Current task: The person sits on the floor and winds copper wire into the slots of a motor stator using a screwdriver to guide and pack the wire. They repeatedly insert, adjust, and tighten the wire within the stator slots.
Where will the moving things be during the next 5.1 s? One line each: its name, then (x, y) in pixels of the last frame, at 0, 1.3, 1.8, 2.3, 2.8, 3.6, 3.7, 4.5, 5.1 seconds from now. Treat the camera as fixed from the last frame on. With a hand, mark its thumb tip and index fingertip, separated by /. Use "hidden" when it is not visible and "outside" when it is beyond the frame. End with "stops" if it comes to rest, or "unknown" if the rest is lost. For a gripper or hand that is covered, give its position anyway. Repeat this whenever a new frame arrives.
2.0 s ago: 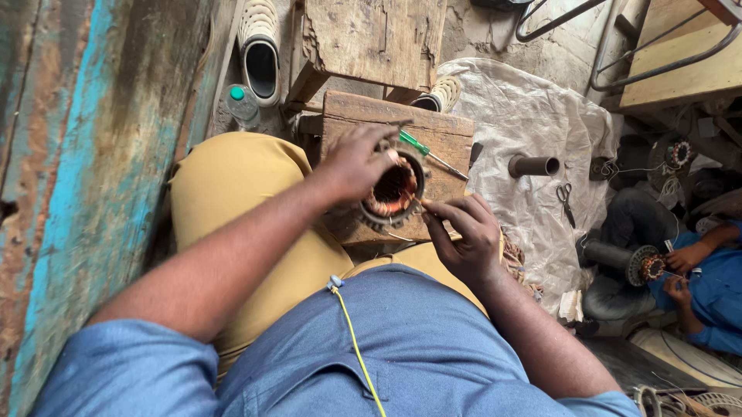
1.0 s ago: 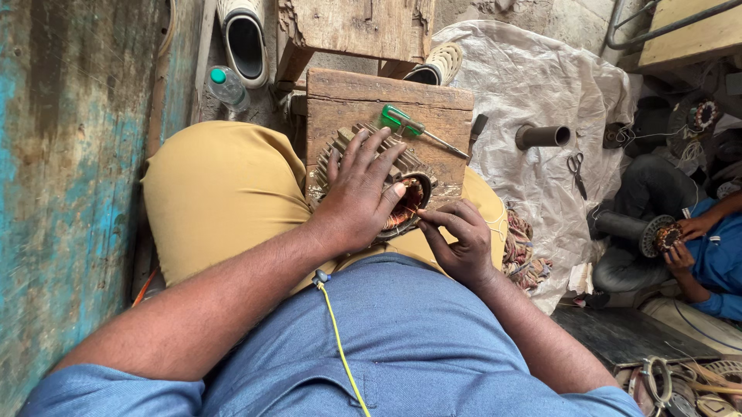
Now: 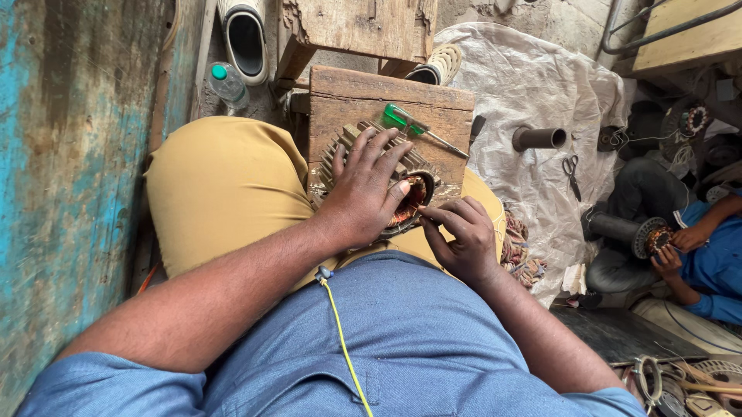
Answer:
motor stator with copper windings: (379, 186) (377, 177) (366, 162) (364, 164) (371, 162) (364, 163) (363, 162) (368, 156) (366, 152)
white binding string: (415, 210) (367, 223) (371, 222) (372, 223) (376, 219) (371, 224) (369, 226) (371, 228) (408, 194)
left hand: (406, 188)/(406, 143) (385, 140)/(383, 108) (369, 118)/(377, 99) (356, 137)/(358, 104) (363, 147)/(391, 107) (372, 151)/(393, 98) (371, 154)/(391, 106) (377, 157)/(375, 153) (379, 167)/(381, 154)
right hand: (425, 221)/(422, 209) (391, 188)/(380, 184) (388, 166)/(381, 155) (378, 163)/(377, 157) (386, 160)/(391, 144) (381, 167)/(381, 150) (385, 175)/(382, 158) (397, 184)/(389, 164) (417, 203)/(414, 189)

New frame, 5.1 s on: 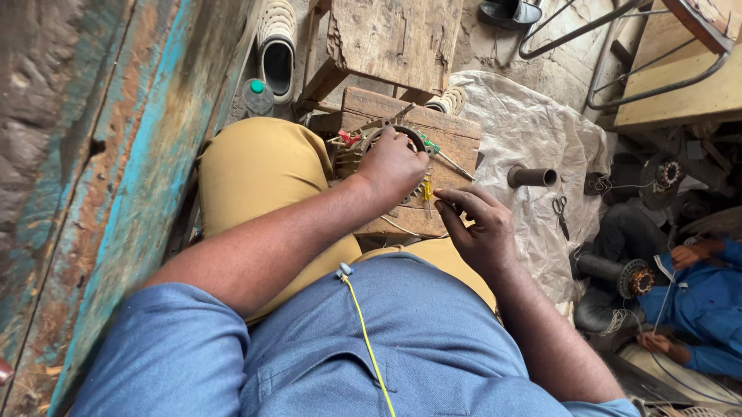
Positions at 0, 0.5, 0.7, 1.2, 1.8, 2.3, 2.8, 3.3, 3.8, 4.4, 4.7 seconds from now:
yellow-handled screwdriver: (427, 191) (427, 191) (427, 191) (427, 191) (427, 191) (427, 191) (427, 191) (427, 191) (448, 178) (467, 169) (454, 167)
white binding string: (431, 197) (425, 211) (438, 215) (460, 197) (462, 202) (461, 209) (468, 222) stops
right hand: (439, 204)/(438, 191) (436, 216)/(431, 200) (440, 206)/(438, 193) (432, 204)/(426, 187) (430, 202)/(422, 187) (428, 199)/(429, 183) (448, 214)/(448, 203) (441, 198)/(450, 182) (441, 185)/(457, 153) (463, 174)/(494, 145) (446, 174)/(473, 146)

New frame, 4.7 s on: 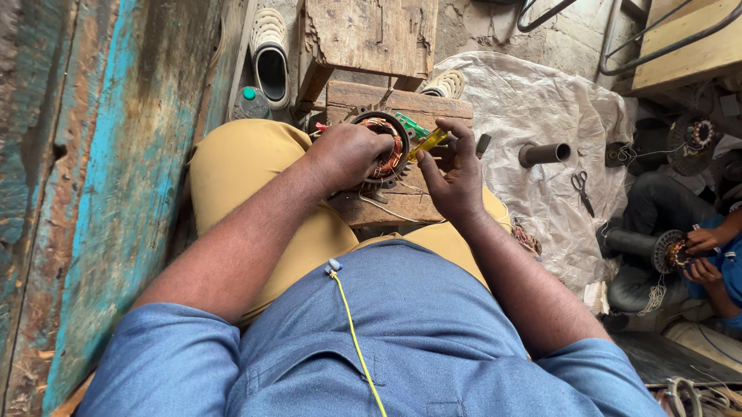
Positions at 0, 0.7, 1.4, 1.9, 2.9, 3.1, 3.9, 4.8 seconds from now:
white binding string: (410, 186) (410, 186) (410, 186) (410, 186) (410, 186) (410, 186) (409, 176) (409, 168)
left hand: (377, 160)/(387, 151) (376, 162)/(384, 151) (375, 160)/(385, 151) (373, 160)/(382, 156) (369, 155)/(369, 152) (376, 162)/(377, 159) (365, 152)/(362, 150) (376, 154)/(367, 152)

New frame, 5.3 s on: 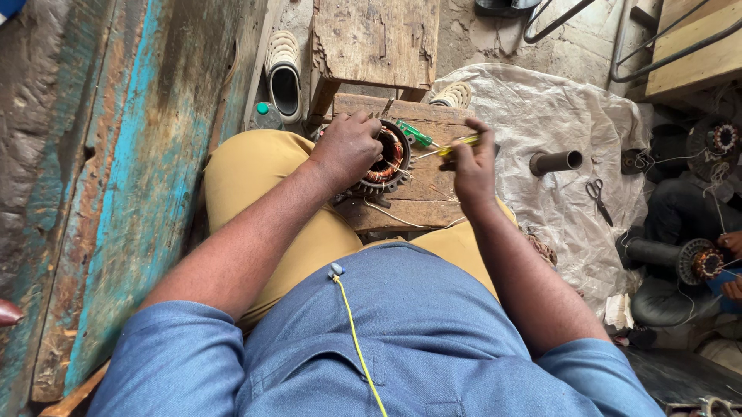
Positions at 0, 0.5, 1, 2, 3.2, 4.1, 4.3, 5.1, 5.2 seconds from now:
yellow-handled screwdriver: (452, 146) (442, 163) (438, 151) stops
white binding string: (424, 156) (420, 185) (445, 202) (457, 218) (392, 181) (395, 173) (399, 176) (377, 141) (354, 127)
left hand: (375, 160)/(367, 159) (379, 160)/(370, 158) (376, 156)/(368, 157) (377, 152)/(368, 154) (375, 152)/(366, 153) (379, 154)/(374, 150) (376, 152)/(372, 147) (349, 89)/(356, 88) (296, 53)/(317, 58)
right hand: (457, 146)/(468, 123) (436, 172)/(454, 137) (474, 240)/(482, 232) (636, 335)/(653, 323) (391, 178)/(388, 172) (411, 194)/(409, 192) (423, 206)/(421, 203) (426, 194)/(423, 191) (430, 202)/(426, 199)

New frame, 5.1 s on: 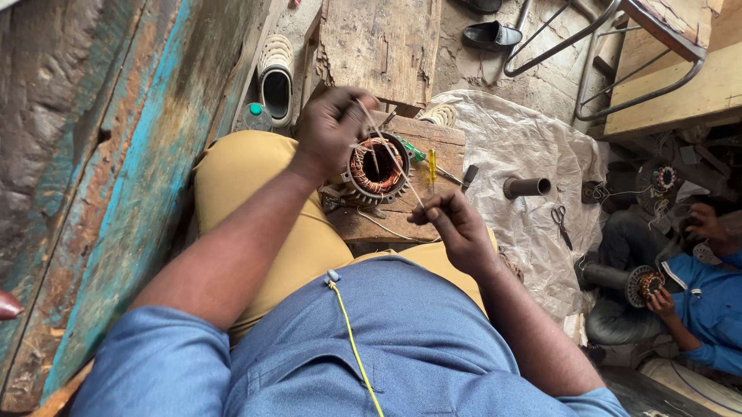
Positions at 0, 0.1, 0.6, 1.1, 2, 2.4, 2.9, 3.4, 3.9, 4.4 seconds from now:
white binding string: (392, 156) (373, 141) (354, 185) (371, 211) (404, 208) (402, 210) (402, 216) (408, 213) (426, 211) (425, 210)
left hand: (372, 104)/(377, 104) (329, 64)/(347, 71) (144, 62)/(221, 91) (326, 139)/(300, 93) (378, 164)/(376, 161) (386, 170)/(384, 164) (386, 176)/(385, 170) stops
right hand: (432, 212)/(430, 209) (435, 220)/(431, 217) (444, 227)/(442, 222) (435, 232)/(433, 228) (433, 240)/(430, 236) (433, 242)/(431, 238) (438, 241)/(437, 239) (449, 247)/(448, 246) (469, 264)/(469, 261) (473, 265)/(472, 262)

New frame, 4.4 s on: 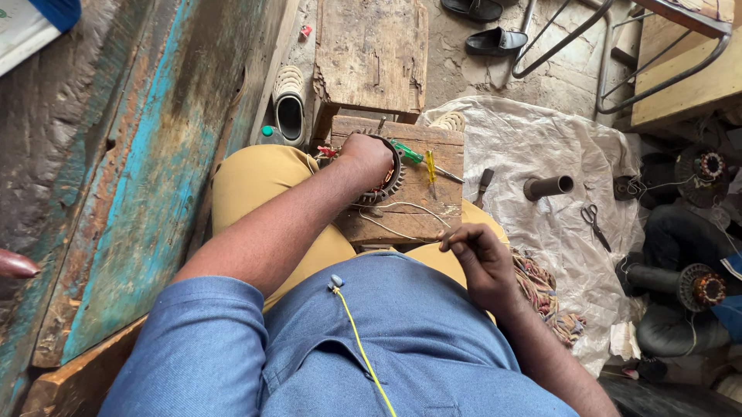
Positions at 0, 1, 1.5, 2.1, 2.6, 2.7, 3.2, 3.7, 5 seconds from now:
motor stator with copper windings: (372, 168) (373, 169) (372, 175) (374, 175) (375, 176) (374, 177) (373, 177) (368, 175) (373, 184)
white binding string: (417, 206) (415, 207) (415, 207) (411, 205) (414, 207) (416, 208) (411, 206) (401, 212) (429, 202)
left hand: (374, 177)/(374, 170) (377, 176)/(378, 170) (376, 181)/(378, 177) (377, 180)/(379, 175) (376, 185)/(380, 177) (375, 187)/(379, 177) (379, 185)/(379, 179) (358, 154)/(357, 155) (373, 180)/(377, 176)
right hand: (455, 246)/(453, 243) (469, 250)/(463, 239) (392, 220)/(404, 215) (379, 231)/(382, 219) (375, 240)/(364, 210) (379, 236)/(373, 210) (407, 204)/(402, 198) (394, 195)/(396, 190) (403, 214)/(402, 206)

